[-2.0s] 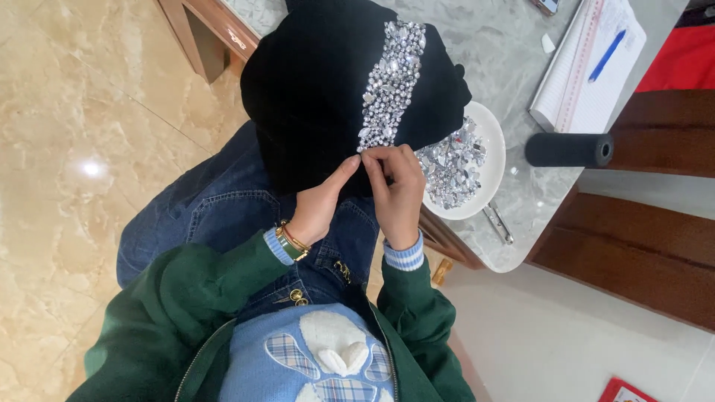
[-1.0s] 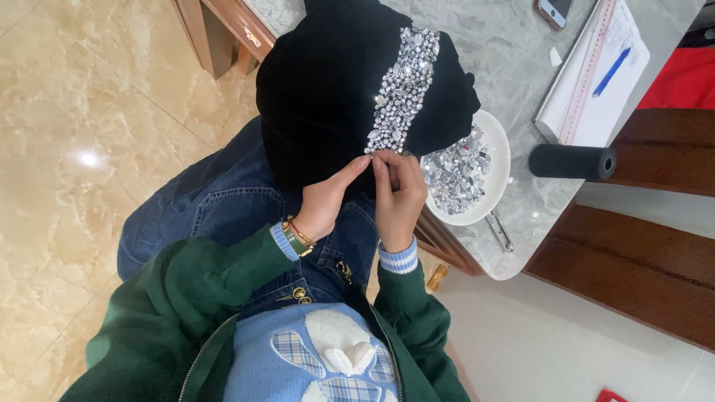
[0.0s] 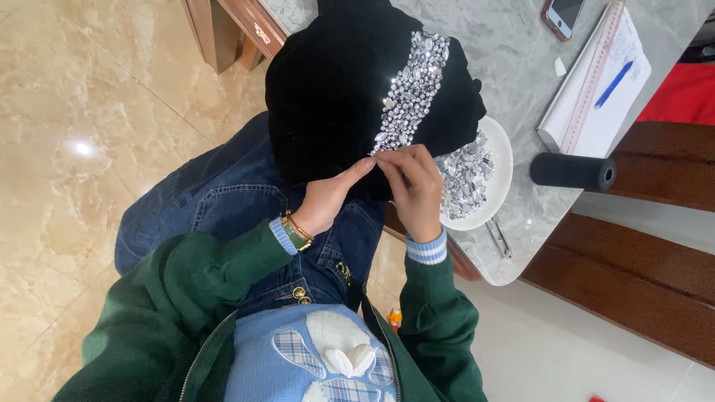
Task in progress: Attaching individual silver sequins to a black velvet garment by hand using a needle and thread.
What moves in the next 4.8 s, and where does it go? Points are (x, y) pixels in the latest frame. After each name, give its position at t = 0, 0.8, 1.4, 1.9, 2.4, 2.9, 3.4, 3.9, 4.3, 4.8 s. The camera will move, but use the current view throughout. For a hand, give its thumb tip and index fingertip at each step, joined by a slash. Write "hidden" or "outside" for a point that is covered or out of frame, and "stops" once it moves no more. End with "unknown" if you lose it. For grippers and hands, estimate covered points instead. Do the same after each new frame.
left hand: (370, 166)/(362, 159) (369, 159)/(364, 158) (371, 161)/(366, 159) (377, 156)/(371, 161) (374, 155)/(377, 157) (369, 162)/(370, 155) (369, 157)/(358, 145) (362, 160)/(346, 138) (360, 159)/(346, 143) (355, 165)/(342, 153)
right hand: (382, 157)/(378, 152) (398, 159)/(394, 157) (395, 154)/(392, 154) (391, 153)/(388, 152) (392, 154)/(387, 154) (378, 165)/(378, 155) (388, 250)/(378, 251) (411, 389)/(409, 377) (468, 290)/(464, 296) (398, 152)/(392, 150)

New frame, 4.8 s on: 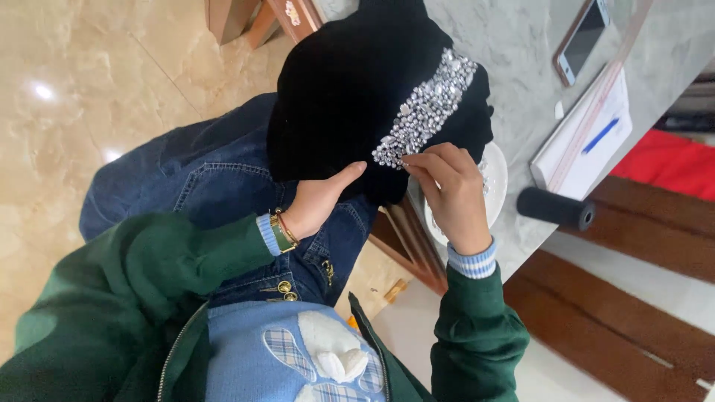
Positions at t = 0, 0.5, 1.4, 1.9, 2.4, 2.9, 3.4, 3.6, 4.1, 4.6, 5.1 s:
left hand: (363, 166)/(349, 152) (364, 168)/(348, 153) (363, 175)/(359, 163) (360, 172)/(359, 163) (372, 167)/(370, 162) (374, 172)/(371, 162) (375, 173)/(372, 163) (378, 174)/(374, 163) (377, 179)/(372, 164) (368, 169)/(372, 164) (372, 175)/(362, 162)
right hand: (411, 162)/(406, 159) (404, 154)/(401, 159) (400, 150)/(395, 156) (401, 148)/(395, 153) (399, 150)/(394, 152) (400, 151)/(396, 151) (399, 154)/(395, 150) (394, 162)/(390, 158) (380, 210)/(379, 213) (343, 276)/(341, 275) (336, 269)/(336, 265)

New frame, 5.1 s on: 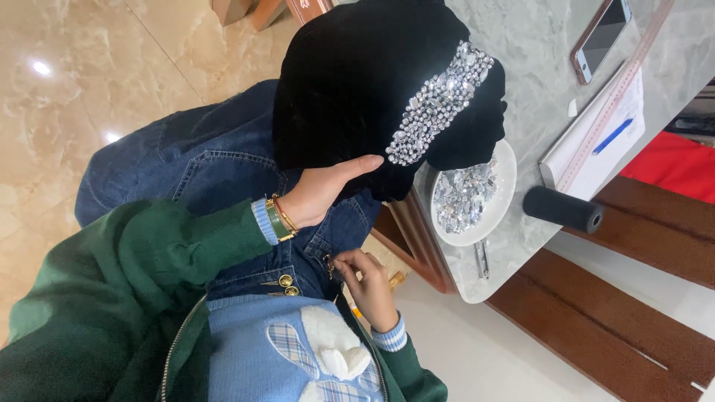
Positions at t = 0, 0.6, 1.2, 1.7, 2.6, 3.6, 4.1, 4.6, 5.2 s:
left hand: (376, 169)/(365, 155) (376, 168)/(367, 154) (407, 162)/(389, 156) (406, 171)/(391, 158) (406, 176)/(384, 157) (401, 171)/(384, 149) (410, 172)/(396, 163) (403, 173)/(391, 164) (399, 174)/(379, 160)
right hand: (335, 263)/(334, 259) (346, 255)/(342, 250) (397, 197)/(419, 174) (398, 191)/(424, 171) (415, 166)/(417, 154) (399, 181)/(413, 163) stops

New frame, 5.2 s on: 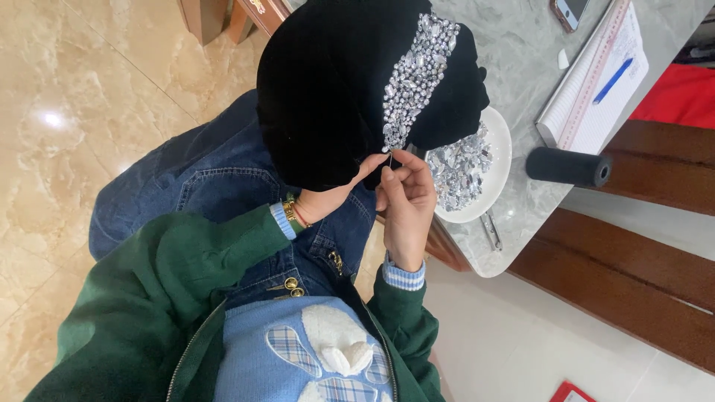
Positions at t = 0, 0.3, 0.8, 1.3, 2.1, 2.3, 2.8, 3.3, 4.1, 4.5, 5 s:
left hand: (385, 160)/(365, 149) (383, 157)/(362, 143) (321, 147)/(308, 132) (390, 158)/(364, 132) (374, 167)/(354, 133) (375, 170)/(358, 142) (378, 173)/(363, 143) (363, 175)/(367, 173) (381, 167)/(366, 168) (383, 166)/(363, 167) (381, 174)/(359, 168)
right hand: (386, 170)/(396, 151) (390, 166)/(402, 147) (384, 153)/(384, 151) (394, 154)/(393, 160) (585, 345)/(568, 338) (589, 370)/(572, 359) outside (402, 247)/(392, 237) (371, 192)/(368, 195) (372, 192)/(368, 194) (373, 199)/(371, 200)

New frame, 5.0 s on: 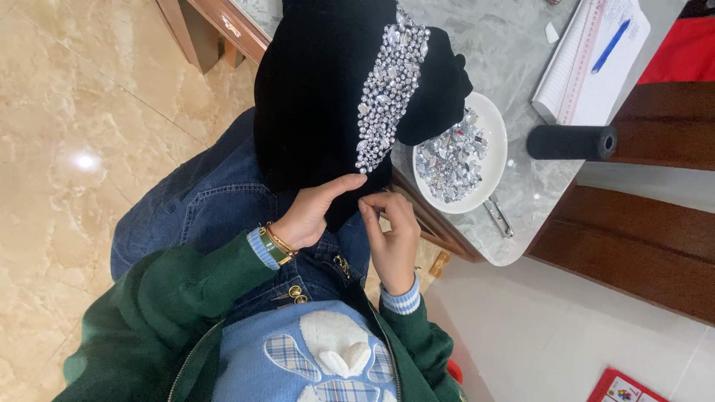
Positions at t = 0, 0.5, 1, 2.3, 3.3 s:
black velvet garment with silver sequins: (353, 98) (353, 98) (354, 101) (349, 97) (357, 14)
left hand: (369, 175)/(352, 172) (361, 193)/(354, 177) (364, 189)/(356, 173) (345, 182)/(342, 175) (274, 3)/(253, 23)
right hand: (364, 201)/(362, 201) (369, 178)/(369, 173) (385, 177)/(384, 172) (421, 140)/(440, 116) outside

